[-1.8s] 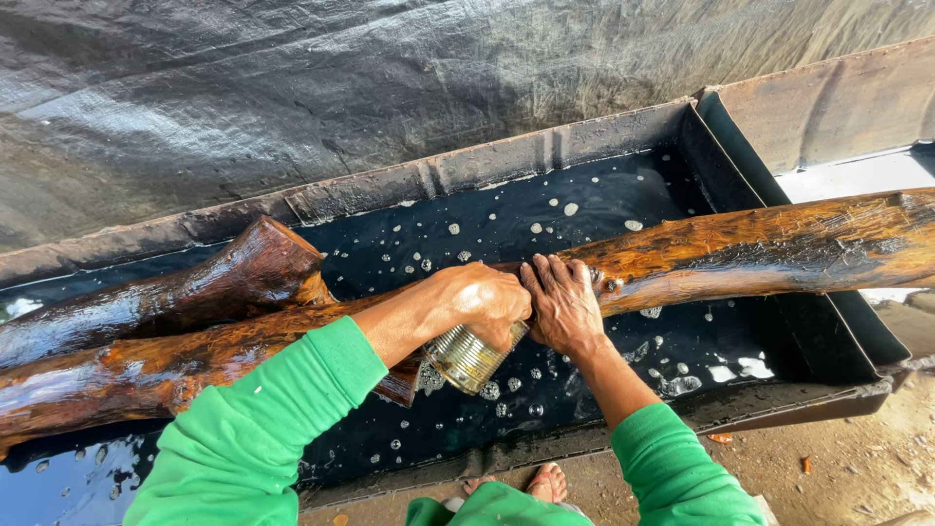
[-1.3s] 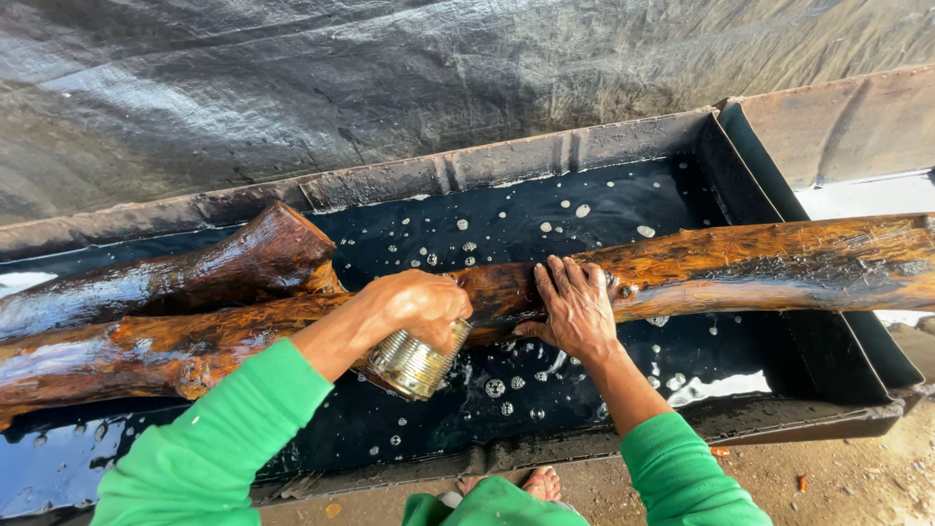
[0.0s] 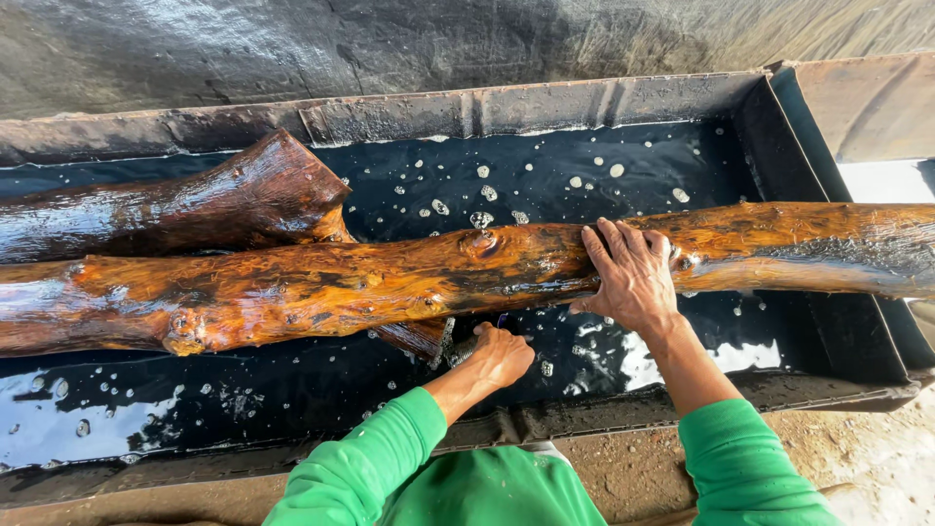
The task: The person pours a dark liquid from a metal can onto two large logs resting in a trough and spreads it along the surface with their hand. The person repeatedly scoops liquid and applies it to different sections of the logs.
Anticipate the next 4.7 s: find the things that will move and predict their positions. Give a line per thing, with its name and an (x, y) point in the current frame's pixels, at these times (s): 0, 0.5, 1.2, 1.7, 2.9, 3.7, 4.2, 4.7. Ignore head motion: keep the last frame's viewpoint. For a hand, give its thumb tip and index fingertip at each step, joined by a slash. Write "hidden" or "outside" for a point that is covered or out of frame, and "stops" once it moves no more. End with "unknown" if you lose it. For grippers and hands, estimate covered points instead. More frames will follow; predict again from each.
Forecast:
ribbed metal can: (475, 348) (483, 349) (518, 345) (507, 356) (501, 340) (502, 339) (490, 324) (493, 315)
left hand: (513, 361)/(508, 363) (516, 362)/(511, 362) (505, 376)/(504, 378) (508, 388)/(495, 382) (513, 330)/(505, 323) (528, 318)/(509, 293) (520, 318)/(519, 268) (522, 313)/(545, 253)
right hand: (575, 316)/(587, 228) (573, 318)/(588, 229) (573, 315)/(587, 229) (566, 313)/(588, 227) (522, 303)/(533, 217) (518, 304)/(531, 217) (516, 307)/(530, 219) (534, 269)/(528, 220)

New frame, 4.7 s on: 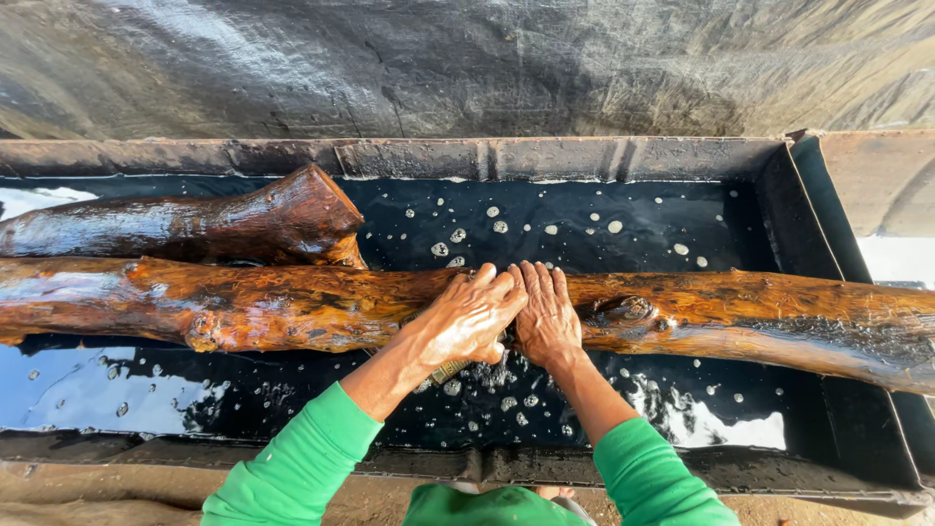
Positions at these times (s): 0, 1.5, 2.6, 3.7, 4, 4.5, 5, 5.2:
ribbed metal can: (459, 351) (489, 379) (506, 395) (746, 382) (737, 373) (663, 377) (657, 378) (714, 384)
left hand: (488, 353)/(514, 298) (491, 417)/(482, 406) (534, 415)/(530, 419) (776, 382)/(740, 364) (769, 373)/(734, 353) (689, 363)/(656, 352) (683, 362)/(657, 357) (747, 369)/(719, 361)
right hand: (515, 312)/(514, 264) (524, 346)/(537, 264) (741, 370)/(779, 279) (756, 356)/(794, 271) (758, 365)/(797, 274) (753, 362)/(794, 272) (792, 365)/(815, 277) (852, 373)/(890, 280)

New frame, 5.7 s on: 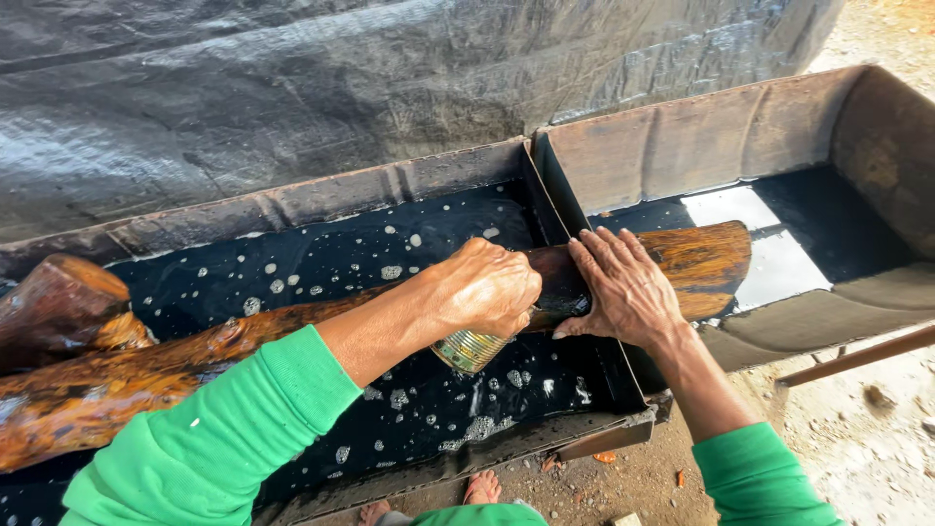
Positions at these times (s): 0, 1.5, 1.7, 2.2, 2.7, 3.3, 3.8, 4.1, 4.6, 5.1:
ribbed metal can: (476, 335) (452, 332) (433, 339) (351, 371) (325, 428) (323, 417) (390, 393) (410, 405) (468, 346) (503, 322)
left hand: (516, 309)/(503, 304) (491, 317)/(484, 306) (469, 321)/(457, 313) (396, 348)/(383, 339) (345, 436)/(327, 435) (364, 428)/(367, 426) (387, 423)/(381, 419) (409, 426)/(389, 421) (470, 361)/(445, 350) (523, 327)/(512, 311)
right hand: (560, 339)/(577, 237) (562, 341)/(584, 238) (560, 340)/(583, 237) (557, 338)/(581, 237) (559, 336)/(579, 238) (556, 335)/(577, 240) (556, 325)/(582, 238) (554, 340)/(576, 310) (618, 306)/(599, 283) (624, 298)/(607, 272)

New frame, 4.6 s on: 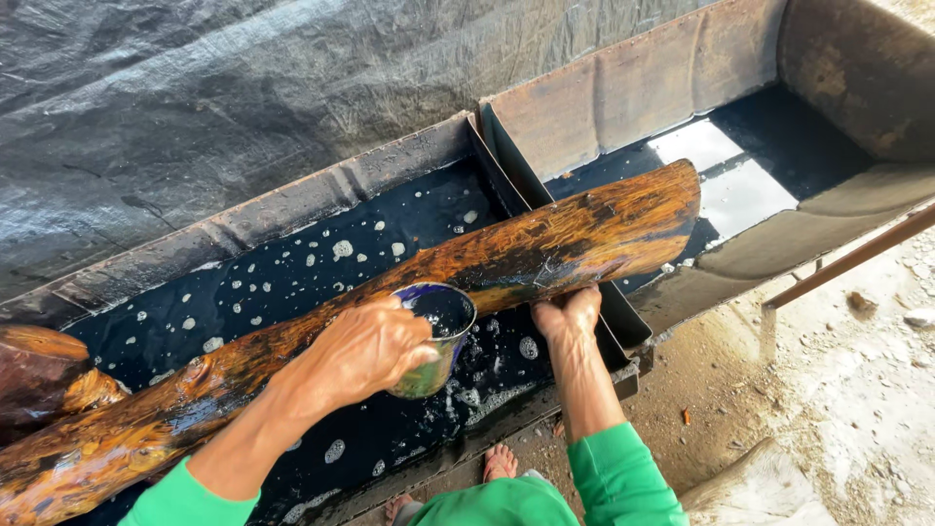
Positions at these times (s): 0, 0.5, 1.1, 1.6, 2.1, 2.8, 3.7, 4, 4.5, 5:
ribbed metal can: (428, 340) (459, 309) (464, 318) (465, 324) (468, 323) (447, 337) (333, 393) (295, 444) (305, 439) (342, 418)
left hand: (432, 355)/(405, 350) (478, 311)/(466, 296) (494, 309)/(476, 297) (501, 318)/(485, 299) (502, 312)/(494, 295) (483, 321)/(475, 302) (371, 361)/(360, 350) (327, 406)/(311, 400) (350, 435)/(348, 439) (382, 421)/(376, 426)
right hand: (585, 267)/(562, 248) (588, 258)/(567, 235) (587, 258)/(564, 237) (588, 258)/(564, 236) (589, 256)/(561, 234) (597, 264)/(554, 240) (505, 298)/(459, 293) (493, 313)/(447, 310) (459, 324)/(460, 338) (478, 319)/(459, 338)

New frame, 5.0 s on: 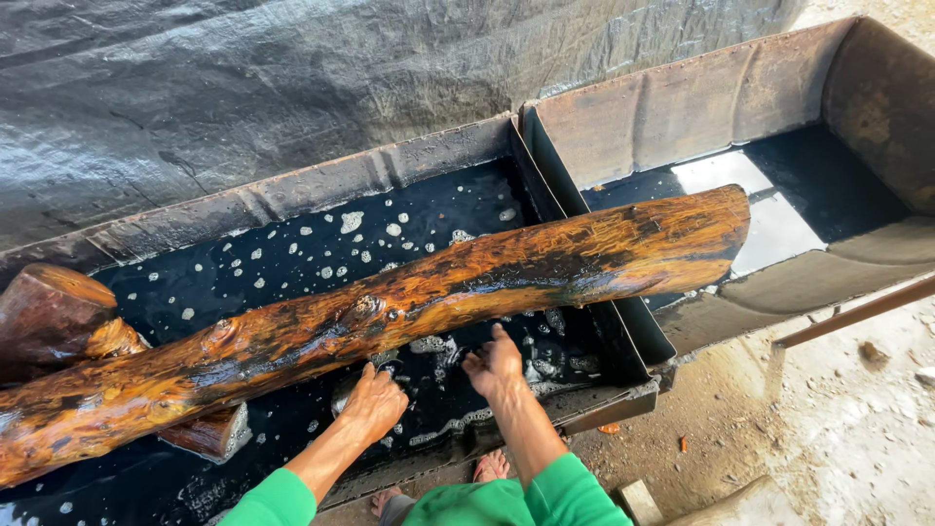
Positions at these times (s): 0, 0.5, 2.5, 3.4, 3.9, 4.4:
ribbed metal can: (355, 397) (422, 379) hidden (497, 363) (344, 374) (296, 388)
left hand: (393, 406)/(386, 410) (425, 397)/(406, 389) unknown
right hand: (499, 318)/(477, 334) (611, 310)/(593, 306) (841, 417)/(794, 400) outside (523, 381)/(542, 343) (399, 347)/(401, 263)

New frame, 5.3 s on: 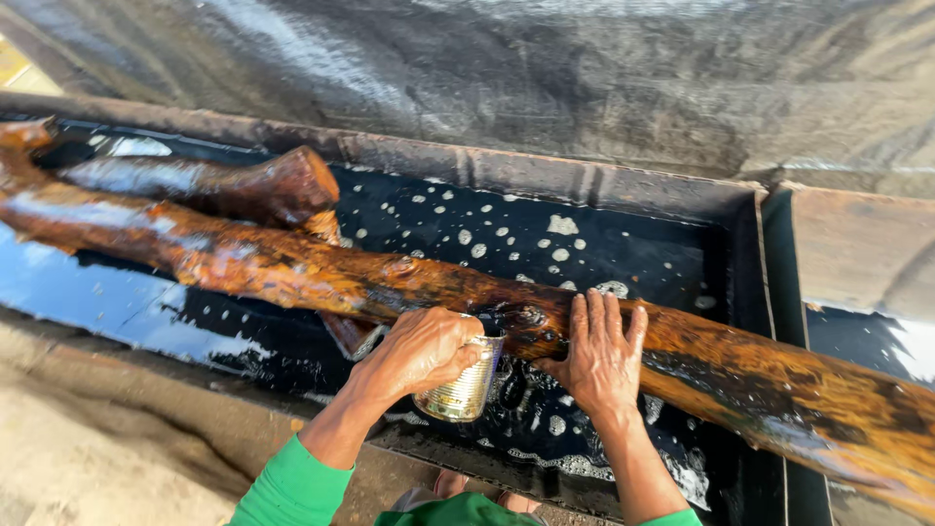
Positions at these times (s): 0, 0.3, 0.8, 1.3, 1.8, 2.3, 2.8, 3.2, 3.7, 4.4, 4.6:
ribbed metal can: (460, 373) (428, 363) (321, 324) (190, 269) (261, 319) (400, 385) (429, 381) (458, 379) (430, 388) (449, 341) (441, 334)
left hand: (476, 353)/(466, 345) (437, 332)/(431, 326) (309, 288)/(307, 289) (154, 236)/(170, 246) (233, 313)/(243, 313) (389, 378)/(389, 381) (408, 384)/(413, 372) (366, 382)/(372, 372) (339, 369)/(343, 358) (381, 276)/(376, 250) (379, 277)/(374, 249)
right hand: (542, 365)/(583, 295) (537, 366)/(581, 295) (529, 365)/(570, 297) (563, 372)/(590, 295) (554, 364)/(593, 295) (405, 419)/(445, 359) (430, 419)/(452, 348) (458, 413)/(472, 348) (427, 427)/(448, 351) (432, 384)/(486, 309) (425, 373)/(473, 300)

